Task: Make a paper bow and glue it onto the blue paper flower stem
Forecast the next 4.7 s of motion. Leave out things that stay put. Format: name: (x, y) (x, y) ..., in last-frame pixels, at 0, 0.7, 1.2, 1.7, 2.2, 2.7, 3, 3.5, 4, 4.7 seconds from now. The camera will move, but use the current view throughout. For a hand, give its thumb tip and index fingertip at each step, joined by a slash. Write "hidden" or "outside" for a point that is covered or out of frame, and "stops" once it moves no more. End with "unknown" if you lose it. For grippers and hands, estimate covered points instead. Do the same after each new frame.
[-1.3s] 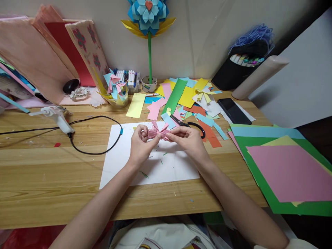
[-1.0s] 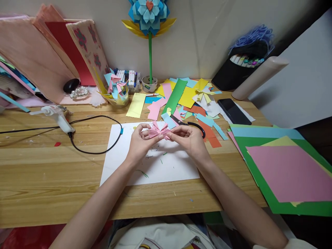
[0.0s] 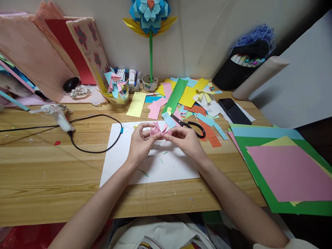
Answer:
pink paper bow: (159, 131) (159, 133) (159, 133) (159, 137) (159, 137) (157, 127) (159, 129) (229, 102) (227, 101) (189, 115)
yellow paper bow: (204, 94) (204, 94) (204, 94) (204, 94) (204, 94) (204, 94) (204, 94) (204, 94) (206, 88) (177, 121)
left hand: (163, 133)/(154, 127) (162, 134)/(151, 127) (162, 134)/(151, 127) (164, 140)/(157, 128) (160, 137)/(156, 128) (162, 133)/(162, 130) (161, 134)/(162, 133) (187, 100)/(184, 106) (208, 79)/(203, 81) (187, 117)/(185, 116)
right hand: (165, 136)/(165, 136) (165, 133)/(164, 136) (163, 134)/(166, 137) (164, 133)/(164, 134) (167, 132)/(167, 129) (164, 133)/(167, 132) (165, 131)/(165, 128) (232, 99)/(225, 102) (236, 99)/(226, 101) (195, 113)/(192, 116)

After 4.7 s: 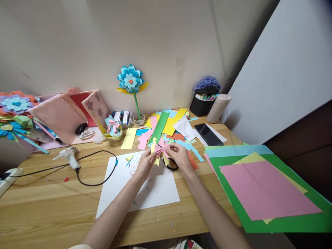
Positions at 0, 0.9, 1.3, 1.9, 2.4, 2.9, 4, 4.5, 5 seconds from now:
pink paper bow: (163, 149) (150, 160) (122, 173) (79, 185) (62, 196) (52, 200) (58, 194) (59, 195) (62, 194)
yellow paper bow: (157, 152) (141, 157) stops
white hot glue gun: (70, 156) (70, 156) (70, 156) (70, 156) (70, 156) (77, 156) (72, 176) stops
left hand: (158, 151)/(160, 149) (145, 167)/(149, 169) (117, 179)/(120, 180) (81, 191)/(81, 186) (60, 198)/(64, 196) (50, 202)/(55, 199) (58, 194)/(62, 193) (60, 193)/(63, 193) (60, 194)/(64, 193)
right hand: (165, 148)/(166, 148) (153, 156)/(153, 158) (124, 172)/(126, 172) (81, 182)/(84, 182) (77, 180)/(83, 177) (75, 163)/(79, 165) (78, 181)/(84, 190) stops

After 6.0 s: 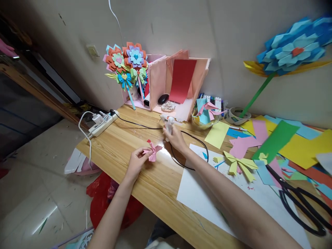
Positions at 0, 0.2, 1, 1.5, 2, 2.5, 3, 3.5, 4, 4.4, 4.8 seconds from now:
pink paper bow: (153, 151) (158, 153) (173, 158) (172, 159) (171, 159) (170, 160) (157, 144) (161, 148) (153, 148) (143, 144) (140, 147)
white hot glue gun: (168, 124) (164, 127) (165, 130) (165, 130) (165, 130) (165, 130) (165, 130) (165, 130) (165, 130) (166, 127) (179, 145)
left hand: (152, 152)/(152, 151) (158, 153)/(157, 153) (174, 159)/(172, 157) (174, 157)/(172, 158) (176, 160)/(173, 162) (157, 146)/(159, 143) (166, 150)/(164, 146) (166, 151)/(164, 148) (158, 150)/(157, 148) (146, 146)/(147, 144) (143, 146)/(143, 146)
right hand: (164, 129)/(165, 129) (161, 132)/(162, 132) (176, 150)/(175, 154) (174, 150)/(173, 154) (176, 155)/(173, 157) (179, 154)/(178, 157) (167, 150)/(164, 149) (169, 147)/(169, 144) (169, 139)/(171, 135) (163, 130)/(163, 132) (179, 154)/(177, 158)

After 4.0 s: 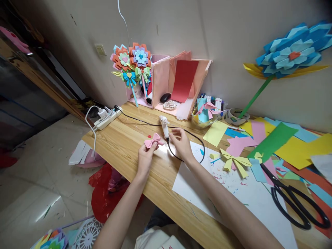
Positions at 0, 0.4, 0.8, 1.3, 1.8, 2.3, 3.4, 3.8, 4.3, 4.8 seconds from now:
pink paper bow: (153, 141) (144, 138) (141, 140) (142, 140) (142, 139) (143, 139) (141, 139) (150, 139) (153, 141) (153, 144)
white hot glue gun: (164, 125) (166, 123) (176, 138) (173, 141) (173, 141) (173, 140) (158, 122) stops
left hand: (157, 143)/(157, 141) (146, 139)/(147, 137) (144, 139)/(144, 139) (146, 140)/(147, 140) (146, 139)/(148, 141) (146, 139)/(147, 141) (144, 139)/(144, 139) (153, 141)/(153, 140) (158, 144)/(157, 143) (158, 145)/(158, 146)
right hand: (168, 133)/(170, 131) (163, 126)/(163, 128) (176, 146)/(174, 151) (173, 149)/(174, 155) (173, 148)/(175, 155) (173, 148)/(175, 155) (156, 126)/(158, 125) (157, 144)/(158, 144) (160, 146)/(160, 150) (160, 147)/(161, 151)

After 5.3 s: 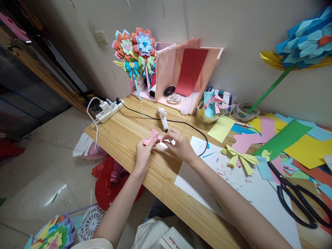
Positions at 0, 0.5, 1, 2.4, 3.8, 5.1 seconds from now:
pink paper bow: (154, 138) (144, 136) (140, 137) (141, 137) (152, 141) (153, 142)
white hot glue gun: (162, 117) (162, 115) (173, 127) (170, 123) (161, 116) (161, 116)
left hand: (158, 138)/(157, 138) (148, 136)/(147, 138) (143, 135)/(144, 137) (144, 136)/(145, 138) (155, 141)/(155, 140) (158, 143)/(158, 141)
right hand: (163, 140)/(162, 141) (160, 122)/(163, 118) (170, 135)/(168, 137) (168, 129)/(166, 132) (161, 142)/(159, 142) (161, 141)/(166, 138)

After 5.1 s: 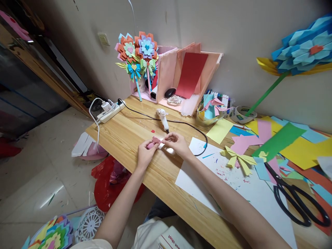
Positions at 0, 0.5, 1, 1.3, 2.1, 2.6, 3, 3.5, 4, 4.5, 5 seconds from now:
pink paper bow: (155, 142) (154, 143) (153, 145) (147, 141) (139, 135) (140, 135) (140, 135) (142, 137) (149, 138) (153, 141) (152, 139)
white hot glue gun: (162, 118) (162, 118) (162, 118) (162, 117) (163, 135) (164, 135) (165, 134) (160, 115) stops
left hand: (160, 143)/(159, 141) (156, 142)/(156, 143) (156, 144)/(155, 143) (150, 140)/(149, 139) (140, 135)/(138, 133) (142, 135)/(140, 133) (141, 135)/(140, 134) (145, 135)/(142, 135) (152, 138)/(149, 136) (156, 140)/(154, 137) (155, 140)/(152, 136)
right hand: (162, 142)/(167, 139) (162, 142)/(162, 139) (159, 145)/(158, 146) (166, 126)/(167, 128) (164, 143)/(164, 146) (165, 142)/(168, 149) (166, 141)/(167, 146) (158, 120)/(160, 119) (155, 135)/(154, 139) (157, 143)/(155, 143) (156, 142)/(156, 144)

